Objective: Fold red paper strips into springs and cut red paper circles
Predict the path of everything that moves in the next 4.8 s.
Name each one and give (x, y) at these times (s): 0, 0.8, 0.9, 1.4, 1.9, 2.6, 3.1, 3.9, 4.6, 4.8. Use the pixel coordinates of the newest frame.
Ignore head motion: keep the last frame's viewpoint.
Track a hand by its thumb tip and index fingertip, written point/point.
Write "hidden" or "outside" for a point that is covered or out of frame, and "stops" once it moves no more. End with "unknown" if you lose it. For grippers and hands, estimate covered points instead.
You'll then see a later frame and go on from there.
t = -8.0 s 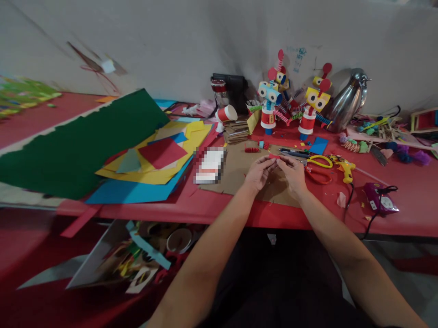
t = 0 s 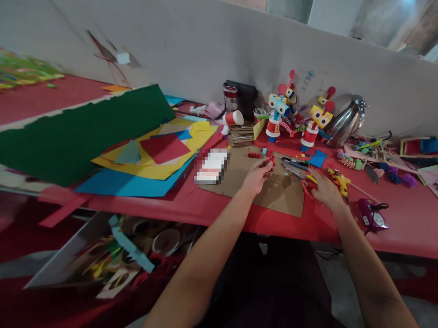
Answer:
red folded paper spring: (268, 162) (268, 162) (271, 162) (272, 163) (273, 164) (273, 165) (274, 164) (269, 164) (249, 173) (250, 174)
yellow hot glue gun: (340, 181) (346, 174) (348, 172) (311, 178) (303, 176) (303, 174) (304, 175) (330, 172) (331, 180) (332, 180)
left hand: (275, 163)/(272, 162) (276, 164)/(273, 161) (277, 165)/(274, 161) (278, 166)/(274, 163) (278, 167)/(276, 163) (279, 168)/(276, 163) (278, 168)/(276, 164) (276, 165)/(275, 161) (246, 175)/(252, 178) (248, 176)/(253, 179)

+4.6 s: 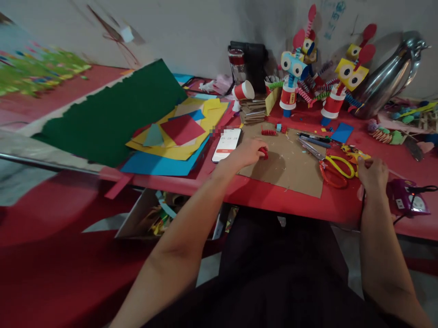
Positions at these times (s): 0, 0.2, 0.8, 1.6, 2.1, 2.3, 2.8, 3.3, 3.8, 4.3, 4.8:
left hand: (261, 153)/(267, 156) (263, 155)/(269, 158) (260, 156)/(270, 156) (263, 155)/(270, 156) (252, 159)/(269, 155) stops
right hand: (360, 160)/(363, 162) (360, 159)/(363, 161) (340, 153)/(336, 154) (270, 156)/(264, 157) (271, 157)/(262, 160) (273, 158)/(263, 160) (274, 158)/(264, 161) (272, 159)/(264, 163) (274, 158)/(266, 161) stops

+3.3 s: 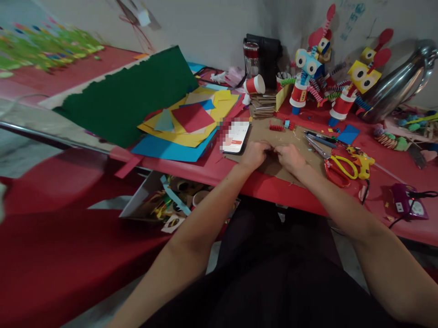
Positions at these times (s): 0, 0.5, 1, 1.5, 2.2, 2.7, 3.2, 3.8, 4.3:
red folded paper spring: (271, 149) (271, 150) (270, 151) (270, 150) (270, 150) (270, 150) (270, 150) (271, 150) (267, 142)
left hand: (262, 152)/(274, 154) (261, 152)/(273, 153) (260, 152)/(272, 151) (260, 151)/(272, 151) (260, 151)/(273, 150) (261, 151)/(273, 150) (261, 152)/(274, 150) (262, 152)/(274, 150) (271, 145)/(273, 138)
right hand: (278, 154)/(270, 158) (280, 153)/(272, 156) (280, 155)/(270, 155) (281, 155)/(270, 154) (281, 155)/(269, 153) (281, 155)/(269, 153) (280, 154)/(269, 153) (281, 155)/(269, 153) (288, 144)/(280, 140)

